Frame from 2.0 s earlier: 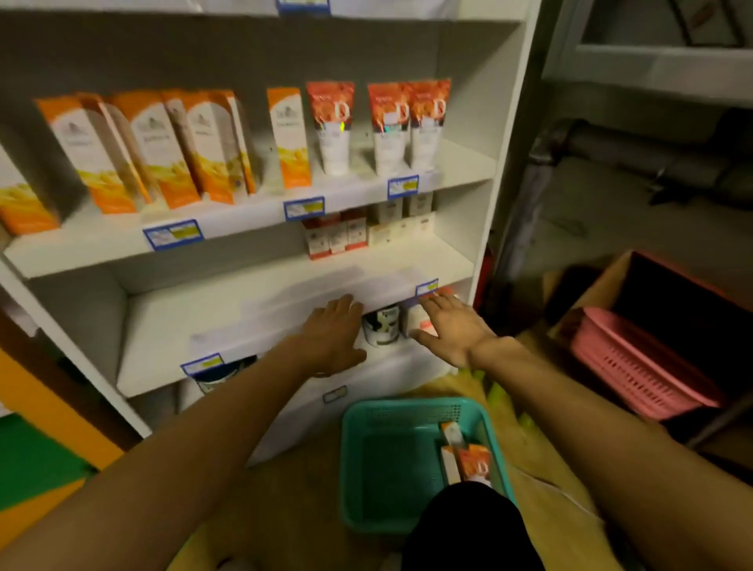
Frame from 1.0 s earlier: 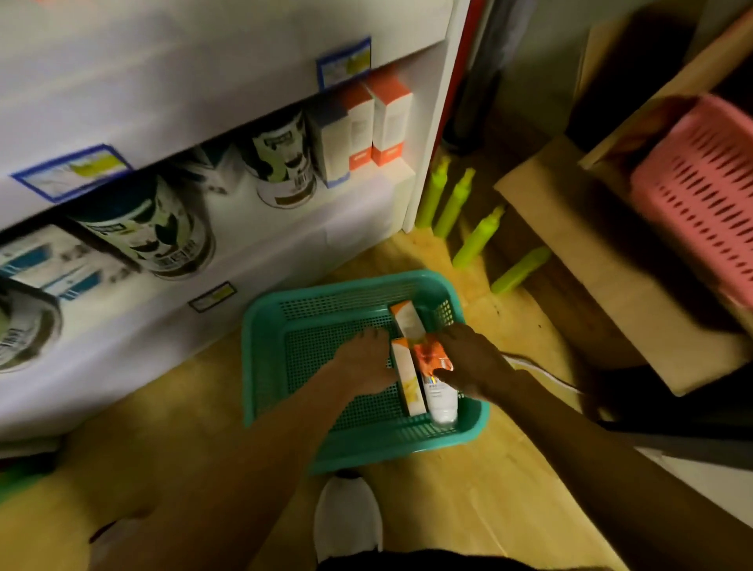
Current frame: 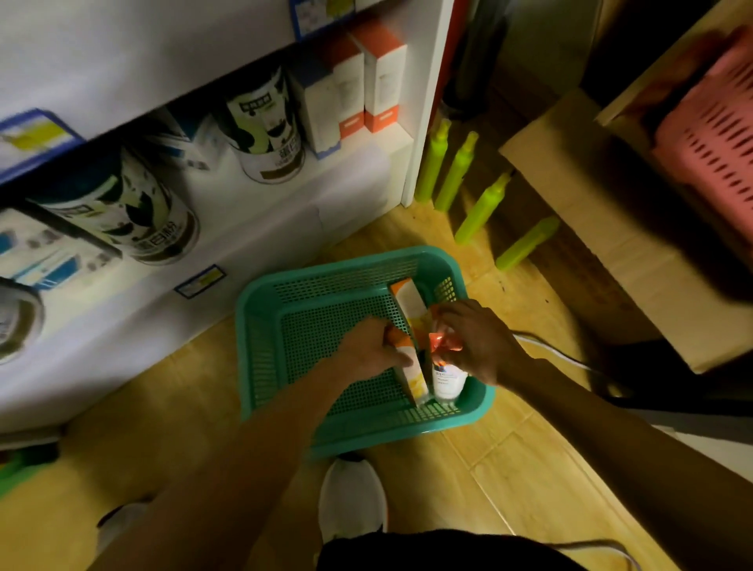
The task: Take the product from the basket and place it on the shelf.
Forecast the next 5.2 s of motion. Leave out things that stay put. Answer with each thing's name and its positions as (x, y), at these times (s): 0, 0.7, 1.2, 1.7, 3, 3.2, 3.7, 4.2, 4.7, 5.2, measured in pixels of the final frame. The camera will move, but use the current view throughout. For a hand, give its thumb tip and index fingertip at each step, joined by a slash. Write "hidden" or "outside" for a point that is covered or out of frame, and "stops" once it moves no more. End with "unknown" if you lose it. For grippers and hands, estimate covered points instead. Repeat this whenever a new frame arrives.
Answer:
orange and white tube: (447, 367) (385, 341) outside hidden hidden hidden hidden hidden hidden hidden
orange and white carton: (409, 367) (318, 318) outside hidden hidden hidden hidden hidden hidden hidden
left hand: (411, 365)/(396, 341) (335, 320)/(314, 280) unknown
right hand: (436, 359)/(436, 334) (395, 292)/(397, 291) outside unknown

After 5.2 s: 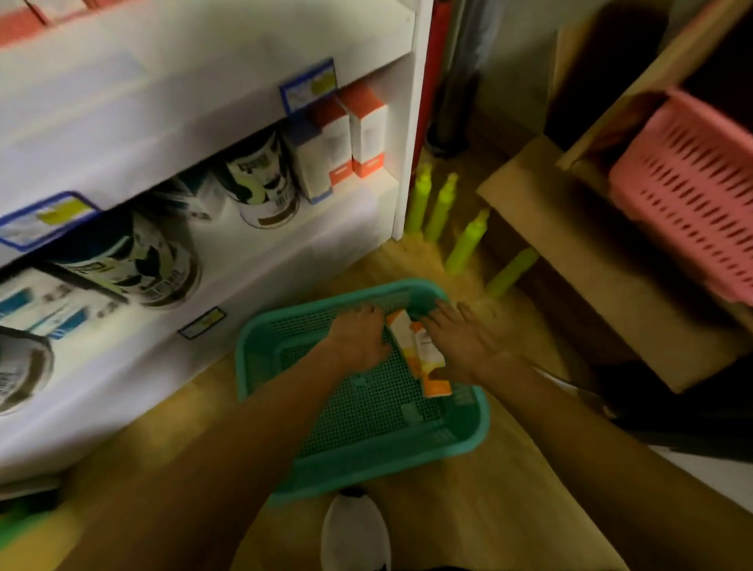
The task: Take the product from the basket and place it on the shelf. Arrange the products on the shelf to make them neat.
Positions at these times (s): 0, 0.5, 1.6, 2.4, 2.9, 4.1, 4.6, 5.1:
orange and white carton: (404, 340) (408, 343) (330, 304) hidden hidden hidden hidden hidden
orange and white carton: (431, 363) (431, 364) (387, 300) hidden hidden hidden hidden hidden
left hand: (393, 342)/(378, 316) (410, 337)/(390, 313) (332, 298)/(328, 253) unknown
right hand: (429, 374)/(423, 312) (427, 384)/(418, 312) (381, 289)/(394, 247) unknown

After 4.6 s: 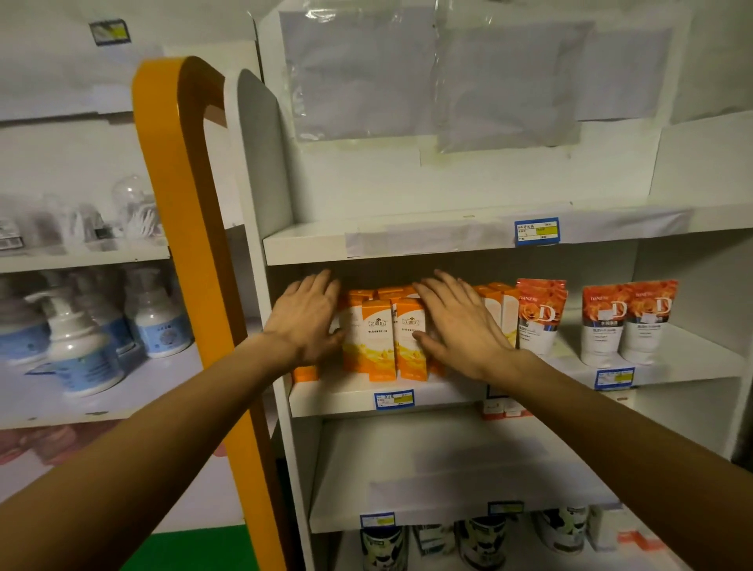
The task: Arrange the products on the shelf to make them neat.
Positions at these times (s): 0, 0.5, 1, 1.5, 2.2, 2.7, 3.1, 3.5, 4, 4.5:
orange and white carton: (356, 332) (356, 332) (356, 332) (347, 336) (323, 348) (322, 347) (320, 347) (311, 347) (299, 350) (297, 356)
left hand: (349, 328)/(340, 274) (308, 344)/(301, 284) (311, 337)/(309, 286) (293, 330)/(302, 294) (302, 332)/(302, 291) (321, 332)/(304, 298) (313, 338)/(304, 297) (309, 343)/(300, 311) (312, 335)/(306, 298) (306, 338)/(301, 306)
right hand: (413, 329)/(415, 279) (380, 338)/(381, 287) (340, 319)/(352, 286) (345, 313)/(344, 294) (321, 320)/(316, 299) (332, 318)/(326, 288) (327, 323)/(323, 298) (317, 321)/(312, 299) (340, 313)/(345, 283) (367, 321)/(363, 299)

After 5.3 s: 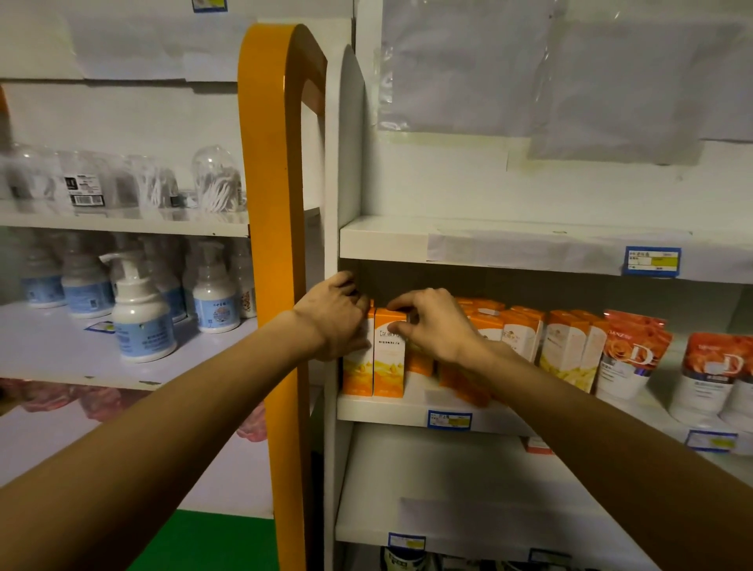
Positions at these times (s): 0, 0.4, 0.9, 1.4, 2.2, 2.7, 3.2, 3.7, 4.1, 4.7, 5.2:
orange and white carton: (421, 360) (421, 360) (425, 337) (402, 317) (397, 306) (391, 307) (392, 307) hidden hidden hidden hidden
pair of orange and white cartons: hidden (451, 364) (451, 364) (451, 364) (451, 364) (451, 364) (451, 364) (452, 346) (449, 348) (439, 341) (426, 346)
left hand: (377, 341)/(365, 299) (392, 334)/(371, 294) (388, 339)/(369, 297) (386, 339)/(366, 298) (383, 346)/(380, 283) (378, 344)/(378, 289) (393, 352)/(380, 292) (421, 333)/(400, 288) (405, 343)/(397, 294) stops
right hand: (389, 325)/(388, 299) (399, 321)/(404, 286) (426, 315)/(428, 295) (404, 309)/(398, 290) (385, 357)/(394, 327) (380, 355)/(387, 323) (435, 313)/(431, 274) (447, 334)/(449, 295) (444, 333)/(443, 303) (432, 331)/(433, 291) (420, 332)/(419, 292)

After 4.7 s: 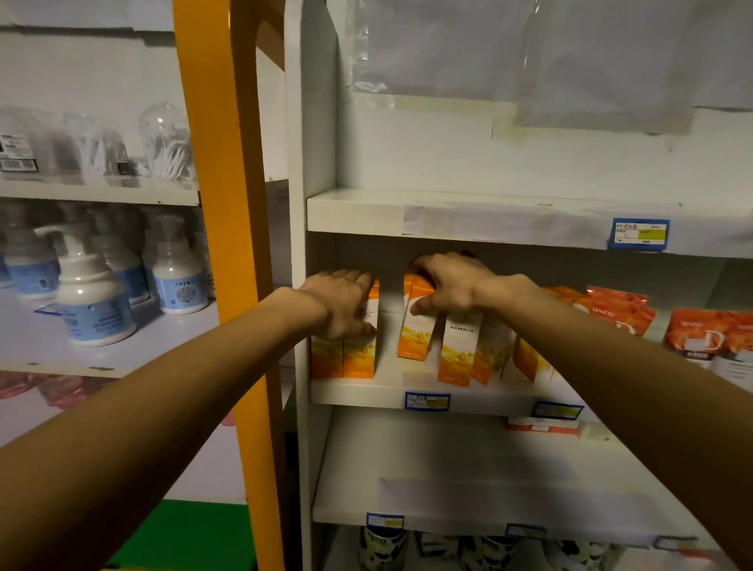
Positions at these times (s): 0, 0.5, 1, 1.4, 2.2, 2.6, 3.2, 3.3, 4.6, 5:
pair of orange and white cartons: (416, 320) (403, 326) (397, 328) (394, 324) (394, 329) (393, 332) (393, 332) (393, 332) (400, 347) (400, 347)
left hand: (379, 327)/(374, 270) (378, 328)/(376, 270) (379, 328)/(376, 269) (379, 328)/(375, 272) (382, 321)/(378, 271) (381, 322)/(377, 276) (381, 322)/(378, 272) (382, 323)/(379, 271) (409, 320)/(400, 274) (411, 319)/(400, 274)
right hand: (409, 310)/(412, 267) (397, 311)/(396, 269) (390, 322)/(395, 267) (390, 321)/(390, 278) (389, 331)/(388, 289) (388, 330)/(385, 294) (384, 332)/(386, 291) (384, 331)/(388, 274) (433, 302)/(435, 278) (424, 295)/(425, 272)

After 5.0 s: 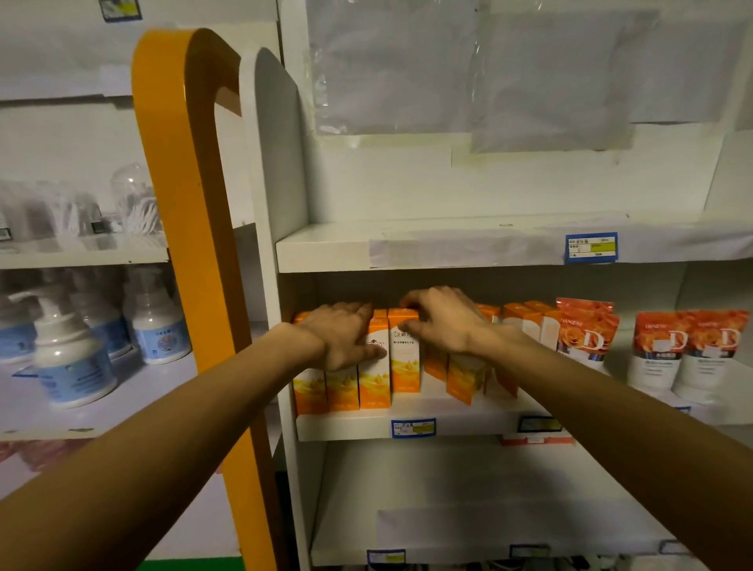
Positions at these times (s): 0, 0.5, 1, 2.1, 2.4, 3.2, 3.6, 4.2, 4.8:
orange and white carton: (465, 376) (465, 376) (465, 376) (469, 370) (471, 370) (471, 372) (471, 372) (471, 372) (472, 361)
orange and white carton: (405, 351) (407, 352) (407, 349) (407, 347) (407, 348) (406, 347) (407, 345) (405, 311) (408, 312)
orange and white carton: (435, 360) (435, 360) (436, 340) (454, 345) (458, 350) (460, 354) (462, 356) (437, 362) (434, 362)
left hand: (389, 348)/(375, 304) (411, 341)/(405, 295) (411, 345)/(404, 300) (412, 345)/(401, 301) (416, 346)/(400, 302) (406, 350)/(399, 298) (406, 353)/(400, 296) (414, 347)/(403, 298) (425, 340)/(402, 305)
right hand: (400, 322)/(400, 299) (442, 309)/(447, 286) (435, 313)/(439, 296) (436, 314)/(425, 288) (437, 319)/(426, 293) (438, 320)/(426, 295) (441, 315)/(433, 290) (420, 327)/(416, 303) (462, 341)/(461, 305)

